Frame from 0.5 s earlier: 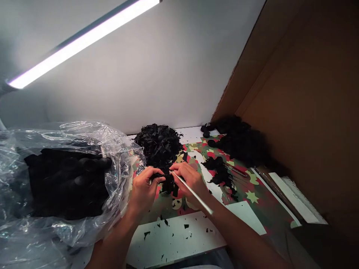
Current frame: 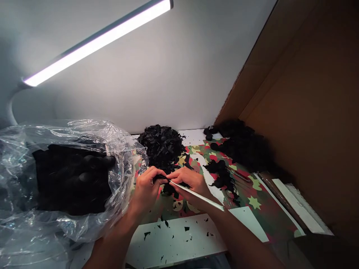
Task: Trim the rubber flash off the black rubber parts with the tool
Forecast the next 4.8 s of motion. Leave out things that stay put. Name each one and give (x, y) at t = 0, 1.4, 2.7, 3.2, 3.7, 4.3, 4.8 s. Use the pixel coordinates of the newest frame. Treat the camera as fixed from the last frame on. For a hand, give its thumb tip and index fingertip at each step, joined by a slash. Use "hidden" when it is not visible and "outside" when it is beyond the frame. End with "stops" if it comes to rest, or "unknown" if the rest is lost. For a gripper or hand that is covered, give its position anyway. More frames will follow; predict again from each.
white flat stick tool: (196, 195) (194, 197) (201, 188) (199, 189) (205, 179) (200, 182) (202, 165)
round black rubber cap: (164, 179) (162, 181) (167, 173) (169, 175) (158, 168) (167, 170) (164, 179)
left hand: (163, 177)/(165, 179) (162, 179)/(167, 180) (168, 176)/(162, 170) (165, 174)/(164, 171) (154, 166)/(155, 161) (163, 173)/(164, 166) (160, 173)/(168, 172)
right hand: (173, 183)/(172, 187) (171, 185)/(169, 188) (175, 177)/(178, 182) (178, 172)/(174, 175) (180, 168)/(181, 174) (179, 168)/(175, 170) (182, 161)/(184, 167)

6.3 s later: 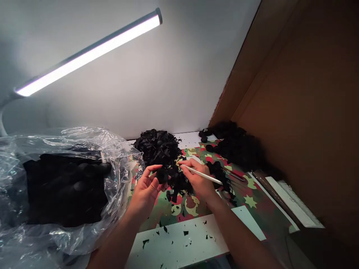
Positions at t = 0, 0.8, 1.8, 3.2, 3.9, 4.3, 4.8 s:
white flat stick tool: (202, 175) (170, 208) stops
thin metal trimming blade: hidden (232, 170) (168, 191) (163, 193) (161, 192) (163, 194) (162, 195)
round black rubber cap: (162, 175) (163, 179) (163, 183) (160, 182) stops
left hand: (160, 177)/(161, 169) (159, 185)/(161, 168) (163, 187)/(165, 172) (160, 187)/(161, 173) (163, 188)/(164, 174) (163, 191)/(163, 174) (163, 191)/(162, 176)
right hand: (183, 166)/(182, 169) (229, 169)/(227, 168) (176, 193)/(168, 189) (169, 193)/(163, 192) (170, 192)/(163, 189) (170, 194)/(165, 192) (169, 195)/(164, 193)

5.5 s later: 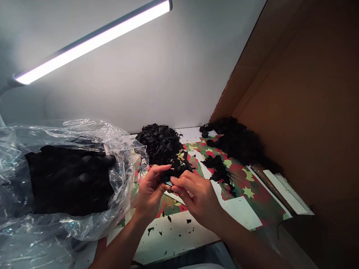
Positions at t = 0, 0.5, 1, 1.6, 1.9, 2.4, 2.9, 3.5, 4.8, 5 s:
thin metal trimming blade: (171, 184) (173, 181) (181, 170) (173, 184) (172, 185) (171, 186) (197, 161) (178, 180) (172, 182) (172, 181)
left hand: (171, 182)/(169, 168) (171, 183)/(169, 167) (168, 183)/(167, 169) (170, 183)/(166, 169) (169, 183)/(164, 171) (168, 184)/(163, 172) (166, 181)/(162, 167) (169, 184)/(167, 163) (168, 179)/(167, 160) (168, 179)/(166, 160)
right hand: (175, 185)/(170, 185) (176, 181)/(173, 189) (184, 173)/(177, 173) (177, 187)/(169, 183) (175, 187)/(168, 185) (174, 187)/(168, 187) (200, 165)/(192, 155) (185, 185)/(175, 174) (178, 182)/(169, 178) (178, 182)/(168, 178)

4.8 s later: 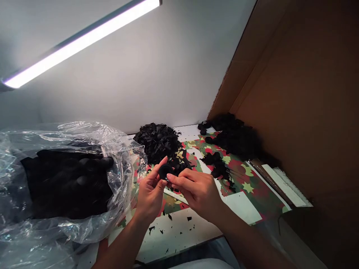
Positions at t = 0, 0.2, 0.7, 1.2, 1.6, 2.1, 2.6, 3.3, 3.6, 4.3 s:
white flat stick tool: (176, 196) (176, 196) (176, 196) (176, 196) (176, 196) (176, 196) (176, 196) (219, 216) (239, 174) (198, 174)
thin metal trimming blade: (170, 181) (170, 181) (179, 172) (176, 181) (183, 185) (240, 156) hidden hidden hidden (242, 162)
round black rubber cap: (165, 172) (165, 172) (165, 171) (169, 171) (173, 175) hidden hidden hidden hidden hidden
black rubber part with ragged flash: (215, 163) (215, 163) (215, 163) (215, 163) (215, 163) (215, 163) (215, 163) (217, 161) (192, 159) (171, 170)
left hand: (166, 178)/(165, 159) (166, 178)/(164, 159) (165, 176)/(163, 158) (172, 177)/(169, 159) (179, 179)/(178, 163) unknown
right hand: (177, 181)/(167, 177) (177, 181)/(167, 177) (180, 174)/(172, 168) (175, 178)/(171, 183) (178, 182)/(179, 185) (243, 157)/(243, 158) (219, 159)/(215, 161) (205, 209)/(192, 201) (220, 178)/(213, 184) (178, 164)/(179, 170)

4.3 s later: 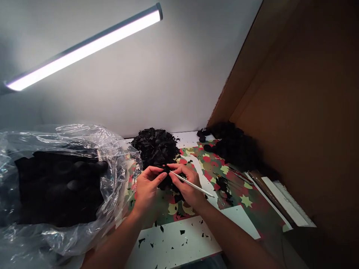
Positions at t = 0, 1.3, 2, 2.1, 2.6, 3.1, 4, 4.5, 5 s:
white flat stick tool: (192, 185) (196, 182) (200, 188) (198, 191) (191, 200) (193, 189) (199, 172) (208, 174) (206, 181)
black rubber part with ragged flash: (165, 178) (163, 179) (168, 175) (167, 176) (161, 178) (168, 175) (165, 176) (176, 175) (166, 172)
left hand: (166, 173)/(162, 171) (157, 167)/(160, 166) (167, 174)/(166, 166) (167, 176)/(168, 166) (164, 182)/(157, 155) (168, 178)/(168, 162) (159, 170)/(161, 164) (172, 176)/(175, 177) (165, 173)/(165, 164)
right hand: (172, 173)/(173, 178) (174, 176)/(177, 183) (177, 176)/(178, 180) (176, 179)/(176, 182) (171, 182)/(170, 186) (173, 174)/(171, 178) (178, 168)/(179, 173) (187, 163)/(183, 166) (181, 172)/(180, 175)

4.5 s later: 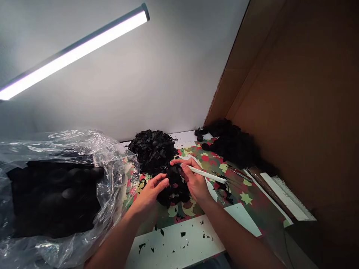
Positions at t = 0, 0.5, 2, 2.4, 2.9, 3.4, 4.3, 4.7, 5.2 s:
white flat stick tool: (205, 174) (203, 182) (206, 175) (181, 193) (177, 194) (186, 175) (189, 176) (203, 172) (190, 191)
black rubber part with ragged flash: (173, 177) (164, 174) (162, 174) (165, 183) (164, 186) (163, 188) (164, 184) (164, 177) (162, 174)
left hand: (170, 178)/(173, 179) (163, 176)/(162, 166) (164, 177)/(163, 170) (172, 186)/(169, 177) (166, 186)/(167, 180) (171, 185)/(167, 183) (171, 186)/(167, 181) (167, 183)/(160, 175) (162, 177)/(160, 167)
right hand: (184, 164)/(181, 167) (179, 173)/(177, 177) (187, 161)/(181, 161) (169, 176)/(169, 179) (168, 178)/(168, 184) (183, 168)/(181, 169) (186, 163)/(185, 168) (192, 160)/(178, 160) (177, 170)/(168, 164)

